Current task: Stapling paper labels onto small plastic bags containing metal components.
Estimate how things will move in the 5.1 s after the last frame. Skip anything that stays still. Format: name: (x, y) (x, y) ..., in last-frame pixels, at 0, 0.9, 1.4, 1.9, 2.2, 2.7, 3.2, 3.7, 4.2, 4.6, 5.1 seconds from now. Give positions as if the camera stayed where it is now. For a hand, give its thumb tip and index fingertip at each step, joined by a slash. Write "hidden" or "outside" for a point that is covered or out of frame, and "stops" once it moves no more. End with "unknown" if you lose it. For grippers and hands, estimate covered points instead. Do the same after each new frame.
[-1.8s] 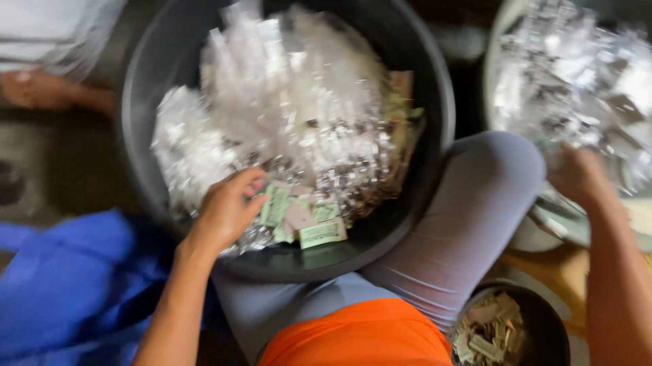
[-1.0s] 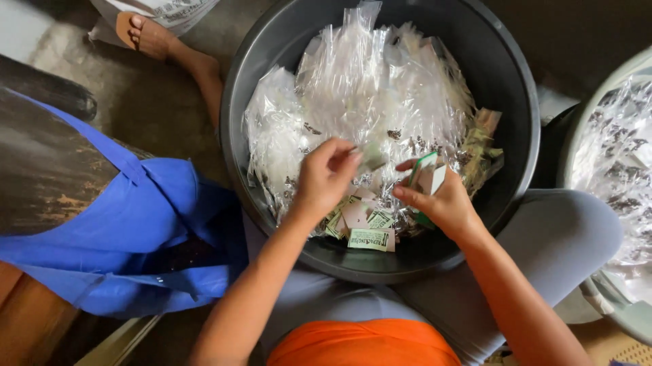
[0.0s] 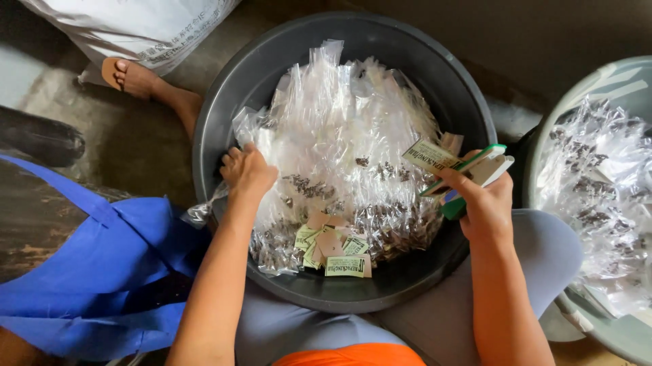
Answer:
green and white stapler: (471, 177) (512, 167) (522, 161) (467, 160) (502, 152) (517, 182) (542, 166) (450, 171) (495, 175) (499, 167) (477, 154)
green printed paper label: (431, 158) (472, 139) (481, 138) (422, 147) (429, 138) (451, 171) (411, 177) (401, 202) (444, 163) (437, 155) (421, 155)
small clear bag of metal parts: hidden hidden (345, 110) (419, 115) (417, 137) (407, 190) (409, 202) (397, 220) (414, 180) (422, 179) (416, 184)
small clear bag of metal parts: hidden hidden hidden hidden hidden hidden hidden hidden (380, 103) (381, 90) (424, 126)
left hand: (272, 165)/(250, 156) (395, 155)/(363, 109) (362, 109)/(346, 108) (405, 131)/(400, 116) (425, 192)/(413, 135) (414, 205)/(444, 188) (408, 185)/(412, 165) (414, 203)/(403, 195) (388, 108)/(378, 110) (375, 111)/(363, 114) (427, 167)/(399, 158)
right hand: (437, 171)/(458, 161) (496, 158)/(513, 147) (498, 158)/(515, 151) (436, 162)/(457, 149) (453, 158)/(480, 145) (452, 190)/(483, 170) (517, 146)/(540, 113) (448, 149)/(445, 167) (457, 169)/(476, 166) (454, 166)/(471, 164) (442, 150)/(463, 143)

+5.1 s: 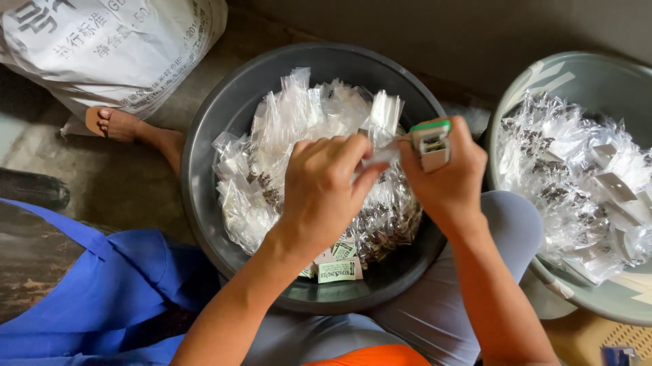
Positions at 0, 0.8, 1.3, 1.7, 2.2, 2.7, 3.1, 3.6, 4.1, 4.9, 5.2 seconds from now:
green and white stapler: (432, 143) (477, 147) (420, 125) (456, 157) (501, 159) (427, 161) (456, 155) (449, 156) (427, 119) (417, 126) (435, 142)
green printed paper label: (385, 150) (409, 158) (408, 153) (408, 150) (454, 143) (391, 154) (391, 148) (402, 155) (393, 157) (382, 160) (376, 146)
small clear bag of metal parts: (387, 178) (393, 196) (391, 186) (390, 180) (428, 155) hidden hidden hidden hidden hidden (369, 174)
small clear bag of metal parts: (381, 124) (391, 192) (383, 195) (390, 177) (426, 151) hidden hidden hidden hidden hidden (369, 174)
small clear bag of metal parts: hidden hidden hidden hidden (335, 141) (389, 115) (377, 151) (382, 186) (385, 185) (383, 188) (369, 174)
left hand: (391, 159)/(365, 154) (388, 177)/(402, 163) (392, 174)/(386, 168) (393, 161)/(384, 150) (341, 142)/(342, 157) (368, 137)/(361, 142) (396, 168)/(375, 141) (392, 179)/(405, 159) (392, 163)/(393, 152) (381, 168)/(374, 165) (360, 154)/(351, 145)
right hand: (403, 145)/(419, 136) (429, 164)/(450, 150) (408, 105)/(410, 137) (422, 161)/(438, 144) (476, 158)/(489, 153) (400, 167)/(415, 157) (411, 165)/(436, 149) (411, 170)/(432, 152) (423, 91)/(421, 122) (413, 101)/(414, 126) (410, 139)/(422, 136)

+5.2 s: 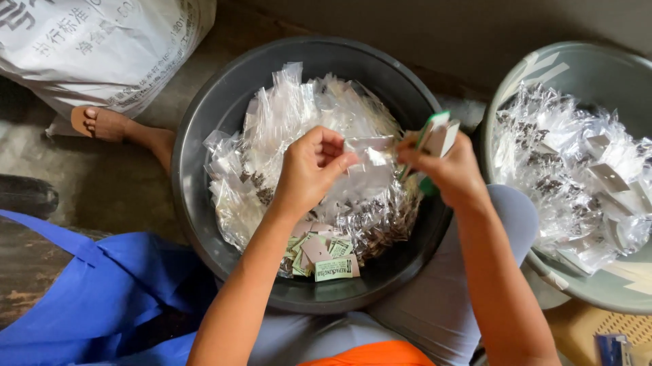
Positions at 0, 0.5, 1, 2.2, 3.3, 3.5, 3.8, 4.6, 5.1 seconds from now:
green and white stapler: (430, 144) (405, 169) (416, 163) hidden (568, 172) (470, 196) (421, 179) (423, 157) (412, 151)
green printed paper label: (371, 149) (370, 155) (362, 167) hidden hidden hidden hidden hidden hidden
green printed paper label: hidden hidden hidden (308, 226) (305, 206) (324, 179) (375, 177) (374, 154) (374, 151)
small clear bag of metal parts: (365, 178) (351, 127) (337, 75) outside hidden hidden hidden hidden hidden
small clear bag of metal parts: (365, 178) (351, 127) (337, 75) outside hidden hidden hidden hidden hidden
small clear bag of metal parts: (365, 178) (372, 168) (337, 75) outside hidden hidden hidden hidden hidden
small clear bag of metal parts: hidden hidden hidden hidden hidden hidden hidden (332, 106) (339, 127)
left hand: (355, 158)/(346, 148) (361, 164)/(350, 141) (320, 122)/(318, 87) (304, 225)/(306, 207) (288, 215)/(289, 210) (315, 194)/(312, 186) (380, 203)/(388, 180) (321, 120)/(313, 122) (356, 159)/(342, 165)
right hand: (405, 142)/(417, 139) (388, 167)/(396, 155) (390, 172)/(399, 163) outside (537, 174)/(539, 172) (489, 182)/(495, 174) (381, 190)/(394, 176) (390, 163)/(406, 149) (392, 147)/(403, 140)

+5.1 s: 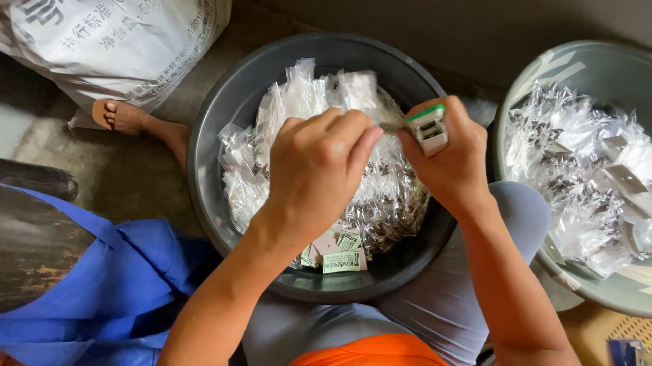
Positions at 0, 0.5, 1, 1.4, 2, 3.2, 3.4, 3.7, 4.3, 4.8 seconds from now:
green and white stapler: (429, 129) (454, 134) (457, 135) (451, 137) (435, 139) (432, 142) (453, 129) (475, 130) (477, 136) (422, 141)
green printed paper label: (391, 127) (371, 133) (398, 148) (383, 166) (386, 147) (383, 141) (388, 124) (395, 131) (381, 154) (396, 175)
small clear bag of metal parts: (359, 100) (375, 143) (377, 186) (383, 190) (383, 175) hidden hidden hidden hidden hidden
small clear bag of metal parts: hidden hidden hidden hidden hidden (380, 97) (392, 131) (391, 145) (380, 179) (394, 201)
left hand: (375, 131)/(361, 138) (372, 143)/(346, 111) (387, 165)/(405, 153) (392, 166)/(385, 159) (386, 149)/(374, 135) (363, 119)/(344, 128) (384, 166)/(362, 157) (397, 155)/(388, 106) (379, 160)/(363, 140) (401, 185)/(390, 177)
right hand: (408, 126)/(420, 118) (410, 146)/(434, 131) (408, 156)/(427, 136) (460, 111)/(459, 109) (398, 149)/(409, 132) (400, 139)/(417, 134) (413, 128)/(435, 126) (420, 140)/(437, 134) (429, 120)/(448, 117) (407, 127)/(414, 145)

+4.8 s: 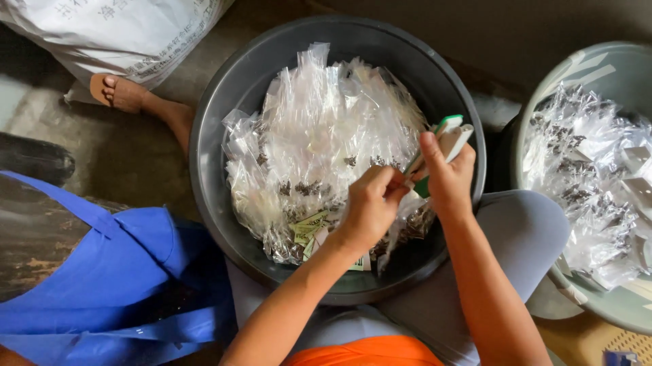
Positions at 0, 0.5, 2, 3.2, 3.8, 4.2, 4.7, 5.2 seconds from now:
green and white stapler: (440, 147) (482, 155) (504, 153) (481, 151) (517, 166) (526, 140) (459, 113) (438, 120)
green printed paper label: (410, 181) (430, 148) (432, 139) (432, 135) (444, 160) (407, 150) (394, 155) (396, 162)
small clear bag of metal parts: (405, 208) (400, 174) hidden hidden hidden hidden hidden hidden
small clear bag of metal parts: hidden hidden (370, 86) (423, 137) (411, 187) (407, 181) (396, 185) (401, 189)
left hand: (413, 191)/(403, 183) (340, 128)/(339, 124) (359, 92)/(362, 91) (429, 162)/(422, 164) (415, 186)/(437, 178) (412, 160)/(412, 137) (402, 161)/(390, 158) (406, 166)/(395, 163)
right hand: (425, 132)/(430, 151) (446, 160)/(462, 145) (462, 159)/(475, 146) (428, 154)/(457, 137) (453, 176)/(493, 155) (492, 119)/(516, 116) (447, 86)/(447, 115) (420, 96)/(424, 127)

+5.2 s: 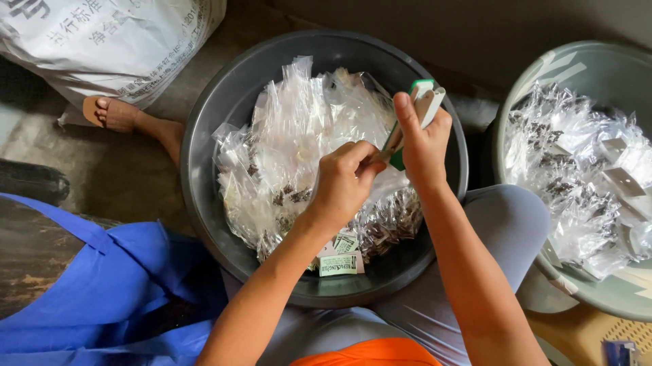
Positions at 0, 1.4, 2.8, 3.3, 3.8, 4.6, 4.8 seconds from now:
green and white stapler: (416, 117) (405, 154) hidden (595, 246) (539, 224) (405, 171) (460, 135)
green printed paper label: (379, 160) (371, 144) hidden hidden hidden hidden hidden
green printed paper label: hidden hidden hidden hidden (325, 234) (371, 200) (402, 153)
small clear bag of metal parts: (385, 185) (373, 167) hidden hidden hidden hidden hidden
left hand: (389, 163)/(378, 160) (357, 154)/(353, 153) (325, 225)/(328, 206) (307, 226)/(311, 205) (334, 259)/(339, 239) (367, 195)/(367, 194) (380, 131)/(386, 131)
right hand: (396, 94)/(403, 124) (397, 160)/(404, 144) unknown

